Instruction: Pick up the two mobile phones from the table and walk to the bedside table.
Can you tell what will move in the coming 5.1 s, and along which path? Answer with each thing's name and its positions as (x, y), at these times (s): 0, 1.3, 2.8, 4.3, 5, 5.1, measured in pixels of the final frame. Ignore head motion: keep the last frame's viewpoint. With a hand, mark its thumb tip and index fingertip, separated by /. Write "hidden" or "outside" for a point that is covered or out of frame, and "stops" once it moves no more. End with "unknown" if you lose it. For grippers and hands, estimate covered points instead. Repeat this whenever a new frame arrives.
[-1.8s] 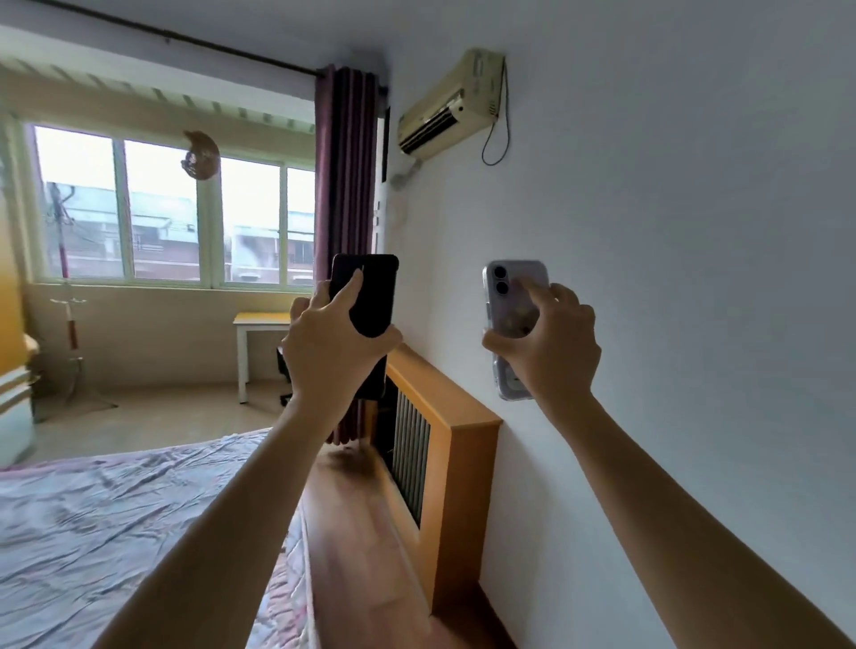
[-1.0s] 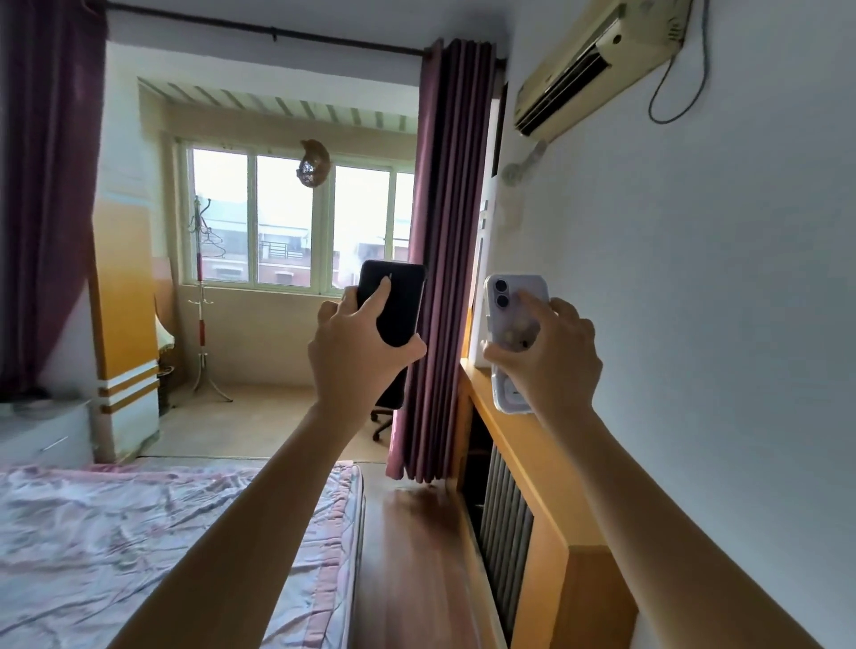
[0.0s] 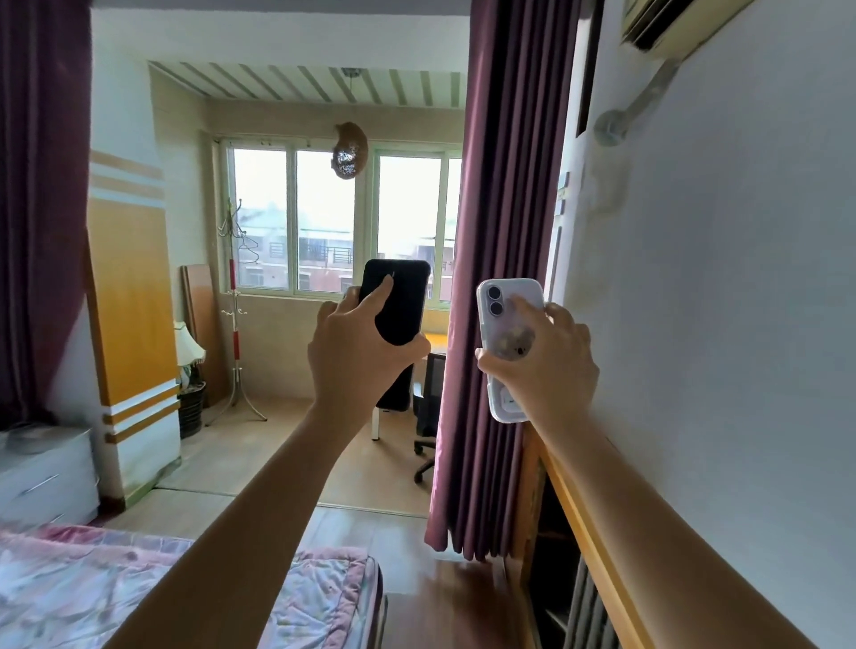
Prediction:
black phone: (395, 327) (408, 282) (312, 273) (133, 263) (11, 267) outside
lilac phone in a clear decorated case: (511, 347) (449, 289) (329, 276) (156, 258) (45, 259) (28, 263)
left hand: (420, 334)/(386, 269) (417, 284)/(401, 260) (319, 273)/(303, 258) (141, 264)/(122, 248) (23, 267)/outside (6, 272)/outside
right hand: (483, 351)/(517, 294) (440, 291)/(448, 267) (324, 279)/(323, 262) (147, 262)/(144, 244) (33, 264)/(28, 245) (16, 267)/(11, 249)

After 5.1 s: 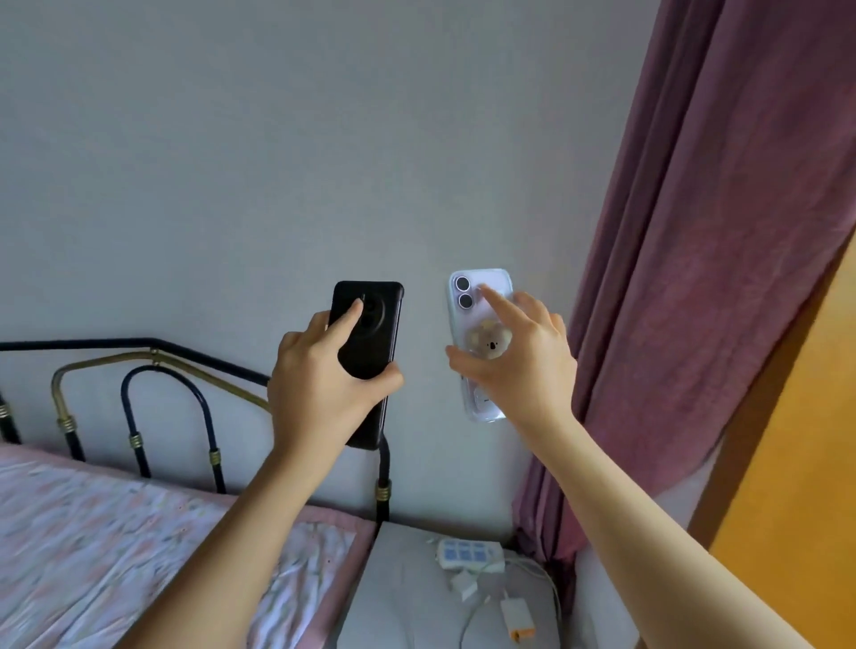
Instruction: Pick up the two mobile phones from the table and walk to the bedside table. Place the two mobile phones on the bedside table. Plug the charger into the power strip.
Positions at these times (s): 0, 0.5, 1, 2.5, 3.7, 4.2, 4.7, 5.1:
black phone: (364, 357) (376, 409) (390, 463) (383, 589) (382, 574) stops
lilac phone in a clear decorated case: (484, 344) (440, 389) (439, 448) (427, 604) (430, 614) stops
small white charger: (464, 585) (464, 585) (464, 585) (464, 585) (462, 584) (459, 579) (461, 541) (461, 540)
left hand: (389, 364)/(358, 297) (392, 409)/(373, 376) (401, 462)/(391, 441) (395, 595)/(377, 567) (455, 557)/(452, 529) (449, 563)/(447, 536) stops
right hand: (448, 350)/(477, 284) (421, 395)/(435, 357) (424, 447)/(438, 422) (413, 598)/(430, 573) (448, 580)/(477, 580) (441, 568)/(466, 585) (457, 532)/(464, 538) (452, 537)/(464, 535)

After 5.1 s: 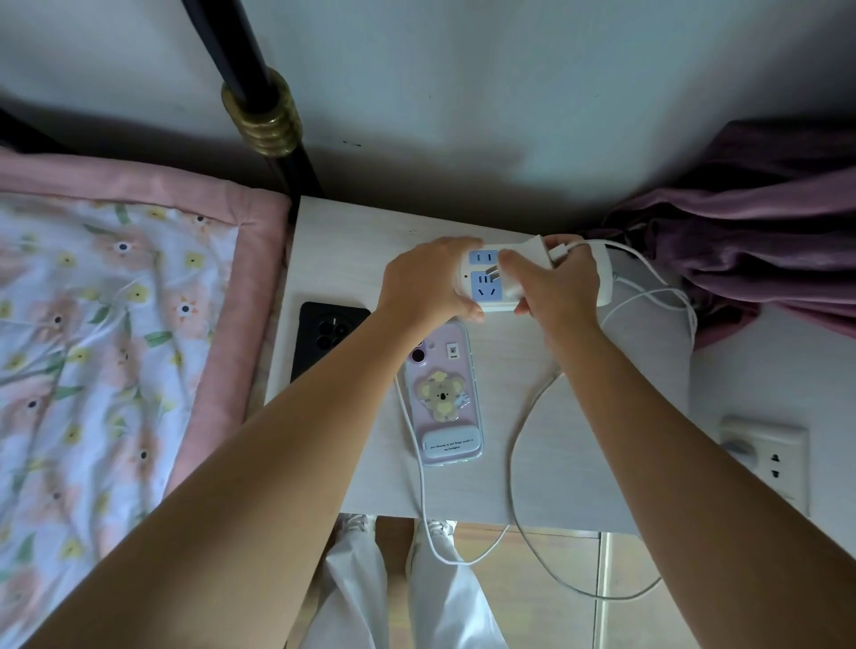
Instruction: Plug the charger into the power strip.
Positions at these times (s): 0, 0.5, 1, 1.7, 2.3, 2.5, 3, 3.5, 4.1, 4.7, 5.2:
small white charger: (524, 261) (512, 260) (489, 275) (494, 282) hidden hidden hidden hidden (495, 282) stops
large white charger: (628, 398) (628, 398) (628, 398) (628, 398) (613, 398) (606, 401) (660, 422) (641, 272) (613, 260) (598, 238) (588, 248)
white power strip with blue sockets: (530, 277) (533, 276) (533, 274) (539, 273) (554, 270) (556, 268) (557, 279) (557, 279) (557, 279) (536, 275) (537, 276)
left hand: (487, 309)/(477, 234) (489, 309)/(479, 232) (483, 294)/(478, 235) (469, 305)/(494, 217) (594, 286)/(572, 284) (598, 286)/(570, 285) (661, 243)/(629, 262) (632, 210)/(651, 211) (549, 219)/(555, 213) (522, 267)/(528, 242) (518, 263)/(525, 244)
right hand: (502, 251)/(535, 245) (486, 262)/(521, 245) (475, 272)/(490, 257) (462, 305)/(500, 254) (580, 416)/(604, 356) (563, 419)/(593, 368) (628, 427)/(591, 382) (605, 257)/(622, 258) (581, 248)/(620, 256) (573, 230)/(616, 242) (562, 247)/(600, 250)

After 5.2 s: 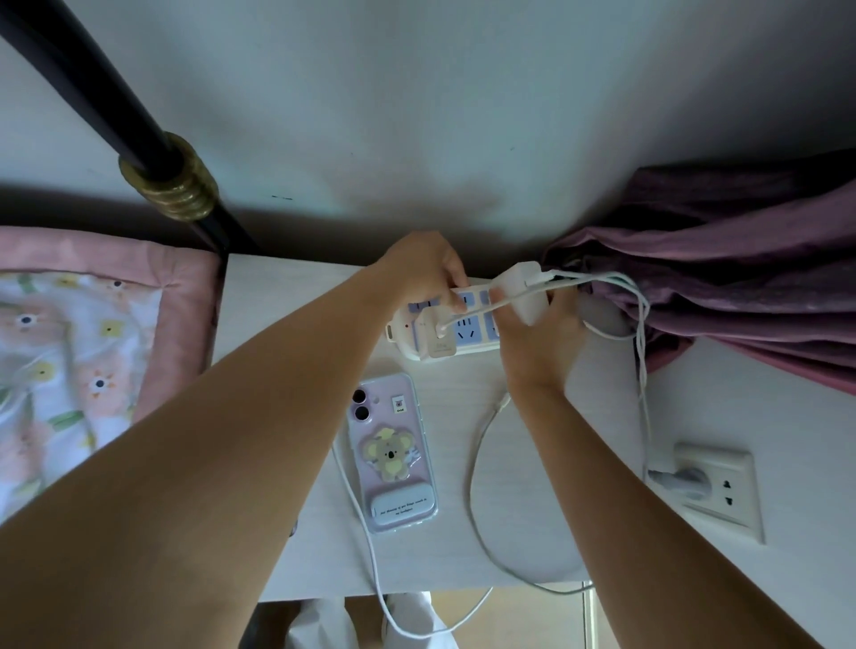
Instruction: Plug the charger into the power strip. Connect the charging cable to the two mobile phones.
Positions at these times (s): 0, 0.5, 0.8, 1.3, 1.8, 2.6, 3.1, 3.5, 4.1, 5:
black phone: (283, 445) (283, 445) (283, 445) (283, 445) (283, 445) (198, 519) (210, 496) (222, 474) (218, 483) (248, 459)
white charging cable: (368, 538) (368, 538) (368, 538) (376, 542) (328, 633) (295, 621) outside outside outside outside
left hand: (458, 308)/(465, 288) (455, 312)/(465, 286) (374, 292)/(374, 268) (391, 309)/(379, 308) (314, 366)/(336, 356) (210, 510)/(232, 521) (223, 523)/(231, 524) (245, 508)/(253, 513) (249, 507)/(255, 509) (242, 506)/(251, 525)
right hand: (498, 291)/(535, 291) (486, 286)/(526, 279) (487, 289)/(526, 279) (472, 405)/(510, 381) (372, 396)/(367, 379) (253, 465)/(286, 446) (286, 410)/(288, 431) (280, 407)/(287, 416) (285, 409)/(290, 428) (293, 414)/(301, 410)

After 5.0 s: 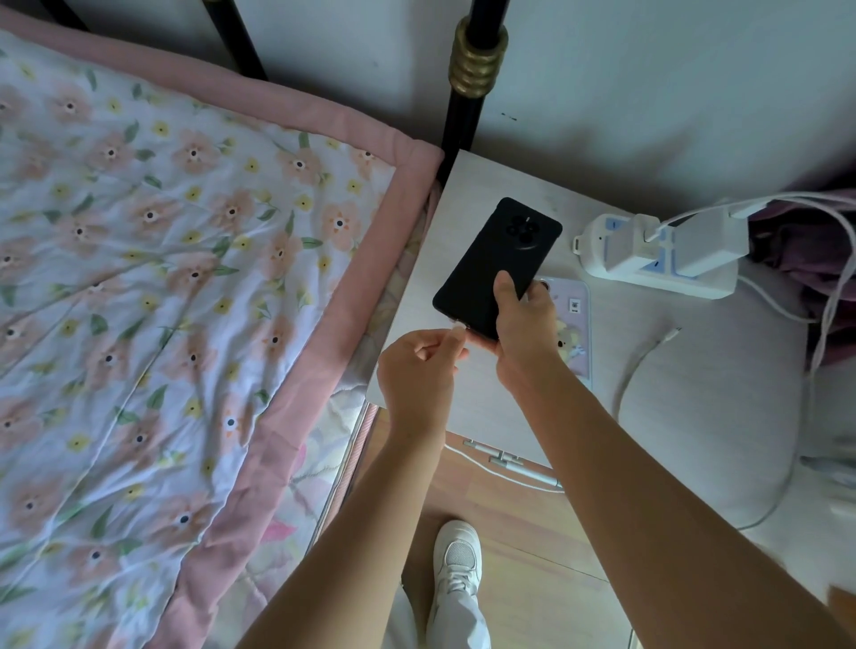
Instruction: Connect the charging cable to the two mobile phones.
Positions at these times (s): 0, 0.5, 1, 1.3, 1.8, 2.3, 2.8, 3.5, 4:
black phone: (498, 270) (484, 281) (484, 299) (496, 304) (508, 301) stops
lilac phone in a clear decorated case: (566, 339) (566, 339) (566, 339) (566, 339) (564, 341) (564, 312) (579, 281) (570, 299) (556, 318)
white charging cable: (476, 463) (480, 468) (456, 438) stops
off-white charging cable: (625, 384) (625, 384) (625, 384) (625, 384) (743, 426) (771, 435) (740, 348) (712, 368) (617, 395)
left hand: (459, 324)/(466, 338) (458, 341)/(463, 354) (463, 336)/(455, 317) (465, 342)/(449, 316) (541, 366)/(525, 349) (535, 316)/(553, 325) (565, 286)/(578, 285) (554, 307)/(562, 315) (534, 317)/(514, 337)
right hand: (502, 273)/(503, 277) (489, 285)/(488, 287) (519, 331)/(514, 317) (642, 331)/(653, 322) (622, 350)/(621, 344) (623, 356)/(613, 355) (605, 359)/(601, 371) (595, 374)/(589, 382) (552, 408)/(541, 412)

